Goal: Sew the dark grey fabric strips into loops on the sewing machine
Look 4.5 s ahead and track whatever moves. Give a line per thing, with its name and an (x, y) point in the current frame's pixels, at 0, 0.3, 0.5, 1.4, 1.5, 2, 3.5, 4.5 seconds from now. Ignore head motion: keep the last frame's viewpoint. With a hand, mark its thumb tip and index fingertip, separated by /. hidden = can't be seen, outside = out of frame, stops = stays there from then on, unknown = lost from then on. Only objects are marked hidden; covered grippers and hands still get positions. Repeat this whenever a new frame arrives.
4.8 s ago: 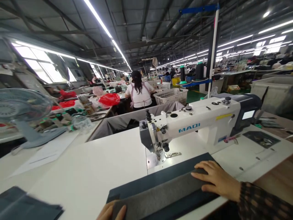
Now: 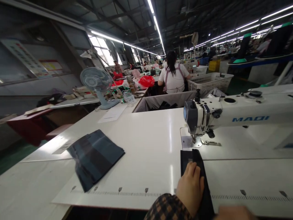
dark grey fabric strip: (201, 193) (211, 187) (212, 183) (213, 188) (213, 191) (207, 193) (204, 172) (208, 179)
left hand: (200, 180)/(203, 171) (207, 179)/(210, 179) (205, 178)/(209, 173) (206, 177)/(208, 166) (207, 178)/(209, 165) (196, 173)/(191, 161) (196, 157)/(196, 145) (197, 160)/(198, 150)

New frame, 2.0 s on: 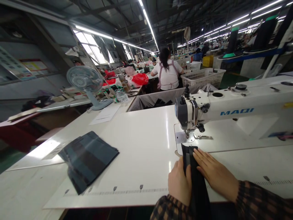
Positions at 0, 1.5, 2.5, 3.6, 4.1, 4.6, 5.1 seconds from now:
dark grey fabric strip: (198, 186) (196, 166) (200, 172) (213, 219) (212, 208) (206, 182) (203, 176)
left hand: (188, 168)/(184, 157) (188, 152)/(189, 141) (189, 155)/(190, 146) outside outside/(205, 208) (189, 164)/(189, 152) (189, 165)/(191, 151)
right hand: (200, 170)/(193, 156) (195, 152)/(188, 142) (198, 158)/(191, 148) outside outside (219, 189)/(216, 194) (201, 162)/(192, 151)

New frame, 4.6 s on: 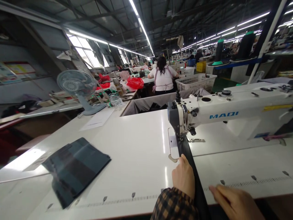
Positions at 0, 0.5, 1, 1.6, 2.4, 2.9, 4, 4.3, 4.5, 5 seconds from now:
dark grey fabric strip: (199, 186) (196, 181) (190, 176) (193, 178) (184, 149) (184, 142) (185, 155) (185, 156) (186, 158) (185, 143)
left hand: (182, 169)/(182, 156) (183, 170)/(185, 155) (182, 162)/(188, 153) (181, 160)/(185, 148) (184, 166)/(184, 156) (185, 153)/(186, 147) (184, 180)/(185, 167) (188, 174)/(193, 176) (181, 153)/(183, 144) (182, 160)/(185, 147)
right hand: (211, 193)/(209, 198) (194, 166)/(185, 155) (195, 169)/(187, 156) (191, 161)/(184, 148) (194, 167)/(186, 154) (193, 164)/(185, 149) (192, 173)/(188, 158) (193, 172)/(188, 158) (192, 172)/(187, 158) (191, 167)/(185, 152)

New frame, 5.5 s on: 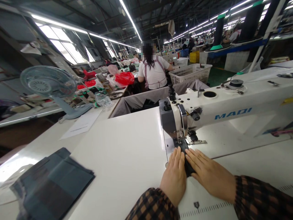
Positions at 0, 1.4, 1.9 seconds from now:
left hand: (181, 170)/(186, 154) (183, 169)/(189, 162) (183, 165)/(187, 159)
right hand: (193, 173)/(185, 157) (195, 165)/(191, 167) (192, 168)/(190, 170)

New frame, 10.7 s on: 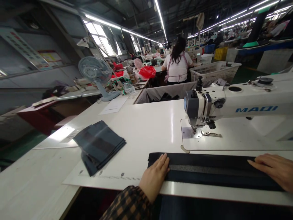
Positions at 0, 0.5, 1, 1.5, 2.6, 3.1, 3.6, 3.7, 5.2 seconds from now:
dark grey fabric strip: (211, 171) (194, 177) (209, 171) (209, 169) (208, 183) (208, 177) (203, 161) (203, 161) (212, 196)
left hand: (166, 165)/(170, 156) (189, 161)/(193, 157) (204, 163)/(206, 154) (204, 164)/(205, 151) (198, 160)/(197, 146) (197, 155)/(197, 143) (195, 143)/(195, 136) (195, 143)/(195, 136) unknown

